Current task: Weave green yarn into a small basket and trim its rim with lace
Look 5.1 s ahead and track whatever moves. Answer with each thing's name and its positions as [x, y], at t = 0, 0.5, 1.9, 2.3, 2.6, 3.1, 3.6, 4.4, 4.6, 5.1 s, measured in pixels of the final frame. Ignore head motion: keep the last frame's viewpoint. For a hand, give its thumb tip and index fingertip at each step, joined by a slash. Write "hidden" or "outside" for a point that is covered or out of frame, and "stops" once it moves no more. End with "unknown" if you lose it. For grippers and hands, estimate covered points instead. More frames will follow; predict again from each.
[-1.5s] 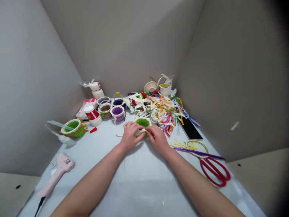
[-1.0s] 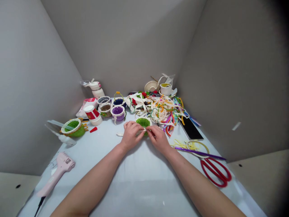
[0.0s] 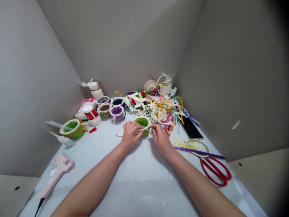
thin white string: [150, 127] [148, 124] hidden hidden hidden [148, 121] [147, 121] [146, 123] [148, 123] [158, 119]
left hand: [143, 130]/[143, 129] [141, 126]/[140, 127] [139, 125]/[139, 125] [141, 126]/[140, 127] [142, 127]/[142, 128] [142, 129]/[141, 129] [144, 134]/[145, 133] stops
right hand: [153, 130]/[150, 128] [150, 127]/[146, 127] [146, 125]/[144, 127] [146, 127]/[144, 129] [146, 127]/[145, 130] [148, 122]/[148, 121] [145, 126]/[144, 128] [148, 118]/[148, 120] [149, 111]/[151, 114] [170, 101]/[172, 106]

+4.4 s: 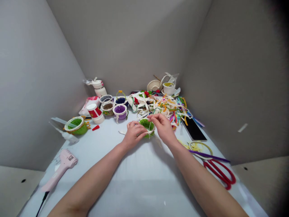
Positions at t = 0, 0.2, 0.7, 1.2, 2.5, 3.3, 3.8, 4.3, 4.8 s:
thin white string: [150, 122] [151, 123] [162, 119] [157, 115] [150, 130] [151, 132] [151, 132] [150, 131] [148, 130]
right hand: [152, 117]/[151, 120] [153, 110]/[155, 114] [174, 101]/[177, 107] [160, 110]/[160, 110] [153, 128]/[150, 131] [153, 129]/[152, 134] [153, 130]/[152, 134] [153, 128]/[152, 133] [149, 125]/[149, 131]

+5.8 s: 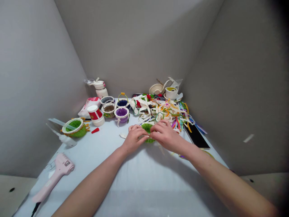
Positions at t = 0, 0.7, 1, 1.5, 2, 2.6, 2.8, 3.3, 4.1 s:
thin white string: hidden [149, 144] [149, 149] [154, 151] [156, 144] [156, 138] [155, 136] stops
right hand: [153, 134]/[150, 137] [146, 160]/[144, 165] [146, 176]/[146, 181] [160, 153]/[161, 157] [160, 146]/[159, 148] [160, 140]/[158, 141] [159, 138]/[156, 138] [157, 137]/[155, 137] [157, 140]/[155, 141]

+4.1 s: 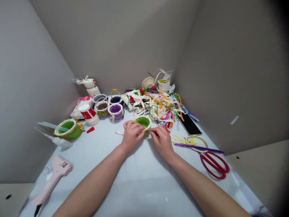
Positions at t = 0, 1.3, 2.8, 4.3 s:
thin white string: [149, 130] [150, 132] hidden [147, 123]
right hand: [152, 132]/[150, 133] [151, 124]/[151, 124] [141, 119]/[141, 123] [147, 120]/[147, 123]

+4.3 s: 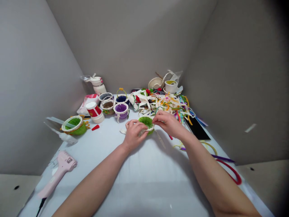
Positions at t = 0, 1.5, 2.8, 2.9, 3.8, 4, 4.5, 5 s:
thin white string: [153, 125] [150, 128] hidden hidden [147, 136] [148, 140] [149, 142] [149, 142]
right hand: [154, 122]/[153, 125] [152, 123]/[151, 128] [150, 125]/[146, 126] [151, 125]/[148, 127] [147, 148]/[147, 152] [148, 158]/[149, 162] [147, 174]/[142, 179] [144, 182]/[139, 185]

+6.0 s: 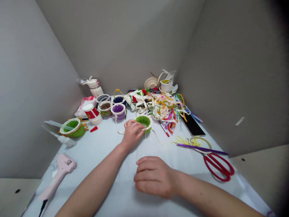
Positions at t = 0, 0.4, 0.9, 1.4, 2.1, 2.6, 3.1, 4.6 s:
white lace strip: [121, 133] [121, 132] [139, 130] [142, 128] [143, 127] [121, 133] [122, 130] [122, 129]
thin white string: [144, 141] [147, 139] hidden hidden hidden hidden hidden [151, 125]
left hand: [145, 129]/[145, 129] [145, 130]/[145, 126] [136, 125]/[137, 131] [141, 129]/[138, 132] [138, 126]/[143, 127] [143, 128]/[143, 127] [145, 129]/[145, 127] [144, 126]/[144, 126]
right hand: [138, 189]/[138, 189] [152, 142]/[150, 143] [147, 130]/[145, 127] [149, 129]/[147, 127] [149, 129]/[147, 127] [148, 130]/[146, 126] [148, 129]/[145, 128] [155, 127]/[151, 125]

